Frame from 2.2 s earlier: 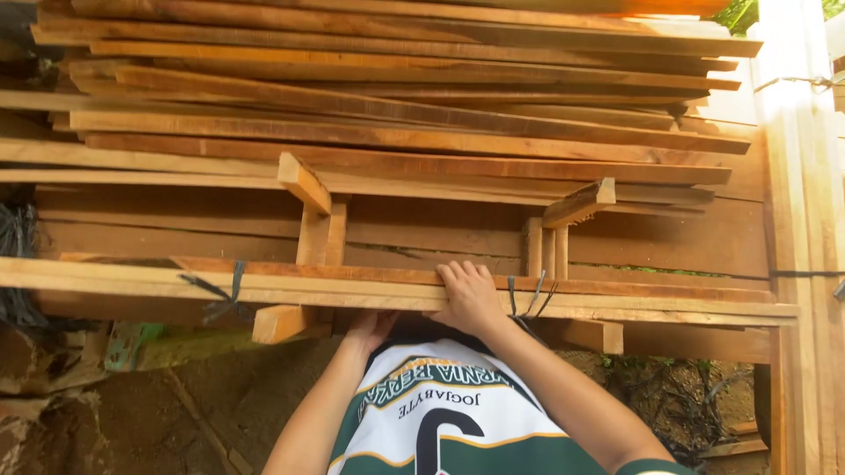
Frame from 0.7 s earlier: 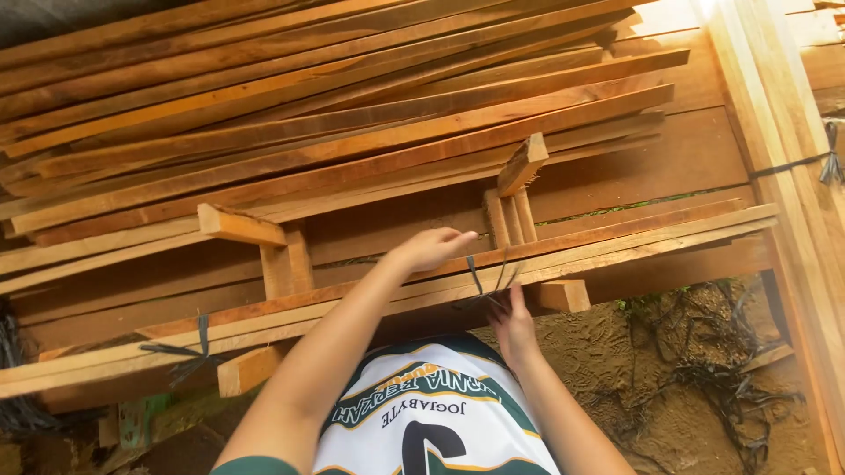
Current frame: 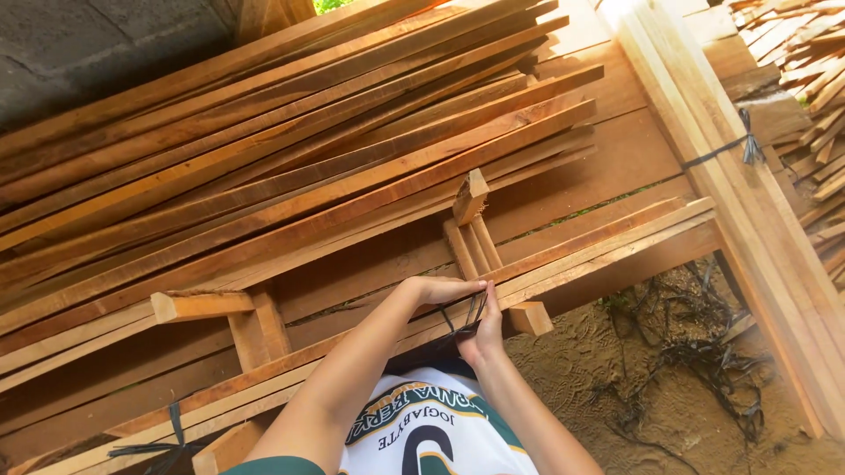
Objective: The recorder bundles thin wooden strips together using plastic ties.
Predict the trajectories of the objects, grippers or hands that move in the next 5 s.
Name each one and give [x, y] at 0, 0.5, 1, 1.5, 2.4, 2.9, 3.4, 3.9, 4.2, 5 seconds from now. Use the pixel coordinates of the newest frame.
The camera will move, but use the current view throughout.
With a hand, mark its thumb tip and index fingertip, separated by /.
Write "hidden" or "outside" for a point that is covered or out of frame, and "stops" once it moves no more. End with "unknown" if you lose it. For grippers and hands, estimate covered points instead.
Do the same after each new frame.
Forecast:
tied bundle of wooden strips: [323, 365] [325, 354] [317, 358] [312, 359] [276, 369] [309, 359] [309, 360] [325, 355] [322, 344] [293, 309]
left hand: [492, 283]/[471, 291] [444, 302]/[445, 292] [308, 363]/[339, 367] [294, 344]/[336, 342] [135, 437]/[189, 399] [218, 437]/[242, 426] [322, 357]/[355, 351] [344, 341]/[367, 342] [348, 343]/[374, 350] [311, 320]/[338, 316]
right hand: [498, 283]/[465, 281] [481, 283]/[465, 293] [322, 348]/[336, 309] [300, 355]/[337, 334] [141, 408]/[194, 372] [211, 337]/[236, 338] [371, 307]/[401, 294] [360, 306]/[388, 307] [354, 301]/[390, 311] [328, 270]/[372, 262]

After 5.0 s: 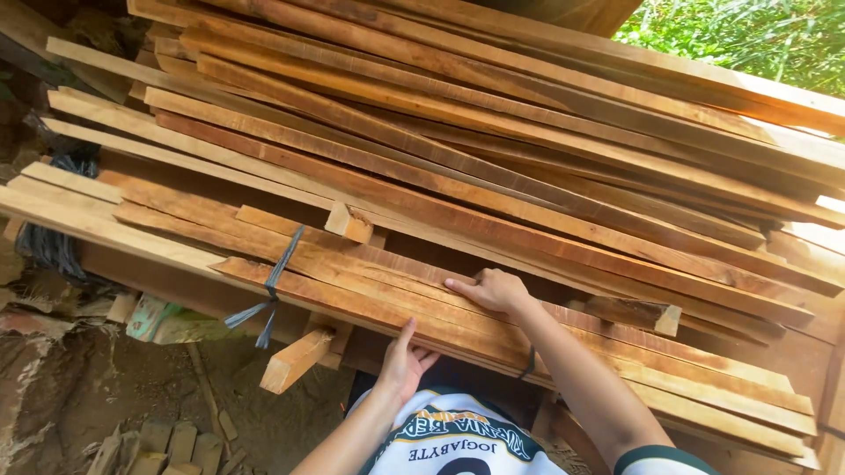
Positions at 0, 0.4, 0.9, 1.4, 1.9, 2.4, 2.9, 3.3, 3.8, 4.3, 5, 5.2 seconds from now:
tied bundle of wooden strips: [407, 303] [402, 305] [394, 307] [398, 307] [391, 306] [394, 306] [392, 295] [392, 295] [392, 295] [383, 297] [391, 296] [391, 296]
left hand: [412, 320]/[425, 324] [416, 307]/[408, 326] [498, 311]/[491, 298] [529, 314]/[501, 306] [530, 330]/[504, 302] [431, 363]/[447, 311] [404, 339]/[424, 311] [423, 345]/[419, 312] [232, 260]/[207, 285] [191, 244]/[234, 275] [230, 253]/[266, 272] [231, 285]/[251, 291]
right hand: [448, 284]/[479, 295] [440, 286]/[462, 282] [520, 374]/[493, 386] [577, 333]/[531, 350] [560, 337]/[527, 359] [475, 378]/[479, 388] [453, 359]/[447, 306] [423, 333]/[433, 294] [249, 266]/[273, 218] [230, 243]/[285, 238] [259, 257]/[265, 225] [323, 302]/[329, 279]

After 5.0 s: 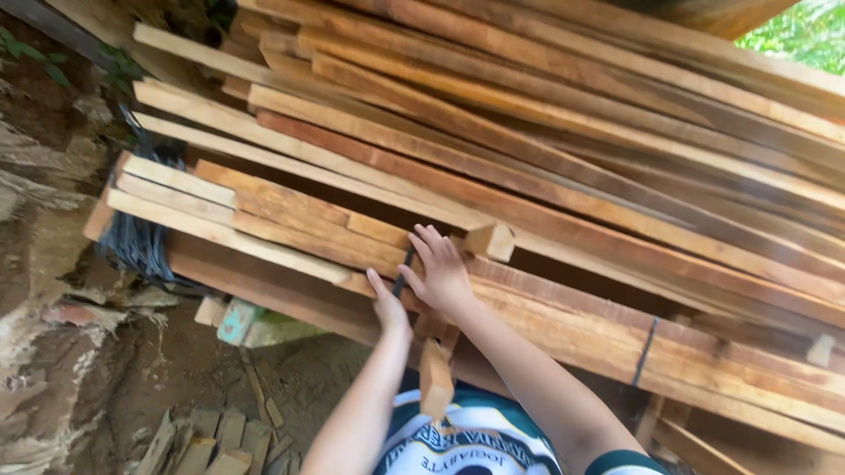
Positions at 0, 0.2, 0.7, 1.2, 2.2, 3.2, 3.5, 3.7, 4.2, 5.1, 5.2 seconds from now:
tied bundle of wooden strips: [522, 314] [522, 314] [522, 314] [527, 313] [517, 319] [523, 379] [501, 360] [502, 358] [492, 365] [520, 379] [526, 373]
left hand: [370, 262]/[385, 280] [366, 295]/[370, 299] [499, 387]/[489, 383] [538, 311]/[525, 331] [541, 340]/[516, 342] [626, 474]/outside [682, 380]/[643, 367] [687, 394]/[628, 374] [698, 403]/[630, 381] [548, 436]/[557, 427] [495, 438]/[508, 428]
right hand: [401, 269]/[410, 235] [475, 324]/[481, 299] [601, 371]/[637, 345] [599, 318]/[618, 304] [587, 352]/[590, 321] [647, 444]/[641, 441] [741, 449]/[665, 432] [791, 440]/[684, 415] [742, 435]/[665, 397] [555, 406]/[563, 372] [534, 385]/[539, 355]

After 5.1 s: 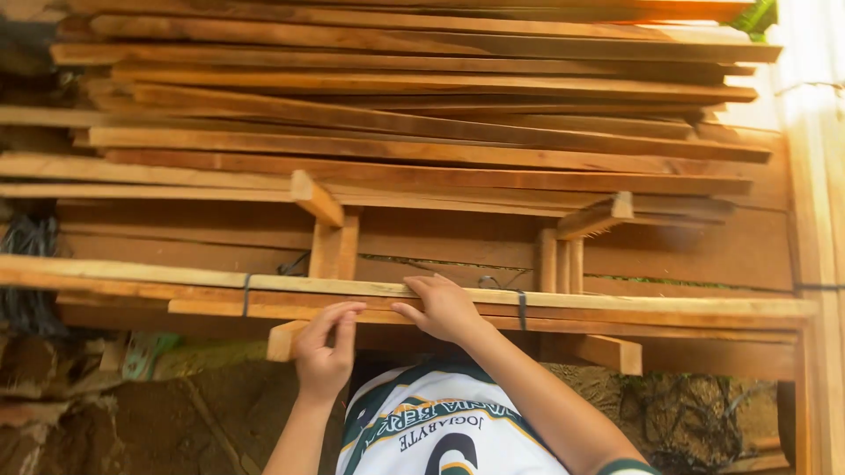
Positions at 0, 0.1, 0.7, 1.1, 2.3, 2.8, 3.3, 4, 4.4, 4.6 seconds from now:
tied bundle of wooden strips: [383, 302] [391, 298] [376, 291] [388, 294] [399, 264] [392, 265] [381, 258] [375, 263] stops
left hand: [352, 316]/[360, 308] [287, 322]/[299, 312] [233, 281]/[276, 279] [249, 286]/[278, 288] [388, 262]/[386, 283] [370, 270]/[381, 276] [338, 268]/[358, 275] [333, 254]/[353, 278] stops
right hand: [395, 306]/[408, 281] [375, 296]/[391, 276] [239, 258]/[266, 267] [257, 273]/[276, 278] [412, 245]/[454, 251] [424, 249]/[454, 248] [507, 285]/[485, 314] [485, 291]/[479, 325] [417, 222]/[445, 239] [409, 235]/[444, 243]

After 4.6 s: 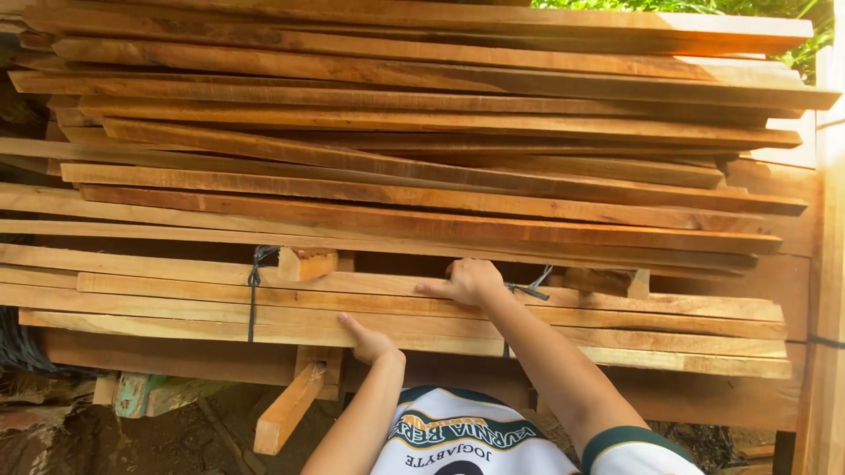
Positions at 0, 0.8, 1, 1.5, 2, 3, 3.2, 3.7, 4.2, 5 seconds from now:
tied bundle of wooden strips: [380, 310] [388, 298] [385, 300] [375, 303] [383, 311] [479, 451] outside outside outside outside
left hand: [339, 299]/[361, 320] [310, 336]/[339, 329] [304, 328]/[335, 326] [304, 303]/[336, 298] [306, 269]/[333, 264] outside/[393, 420] outside outside outside [844, 440]/[793, 426]
right hand: [418, 288]/[454, 289] [425, 284]/[449, 277] [424, 280]/[447, 277] [441, 264]/[470, 273] [447, 273]/[470, 282] [646, 425]/[629, 361] outside outside outside outside

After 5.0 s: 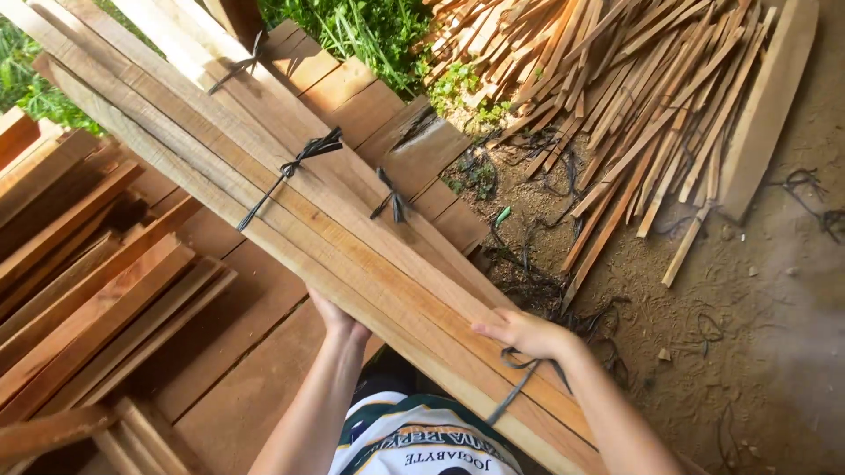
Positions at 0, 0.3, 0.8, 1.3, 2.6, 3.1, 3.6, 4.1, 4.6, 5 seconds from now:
tied bundle of wooden strips: [389, 280] [361, 239] [337, 181] [346, 158] [336, 152] [341, 149] [347, 166] [353, 164] [346, 153] [335, 153]
left hand: [302, 270]/[347, 259] [268, 215]/[303, 214] [263, 157]/[286, 162] [290, 145]/[287, 160] [432, 237]/[403, 248] [389, 226]/[381, 245] [283, 138]/[287, 167] [304, 143]/[299, 159] [312, 149]/[307, 166] [397, 249]/[387, 255]
right hand: [467, 327]/[488, 317] [430, 278]/[443, 286] [403, 202]/[420, 225] [426, 194]/[432, 204] [445, 237]/[452, 243] [453, 208]/[460, 206] [346, 135]/[367, 127] [337, 126]/[348, 129] [337, 122]/[349, 119] [472, 201]/[476, 197]

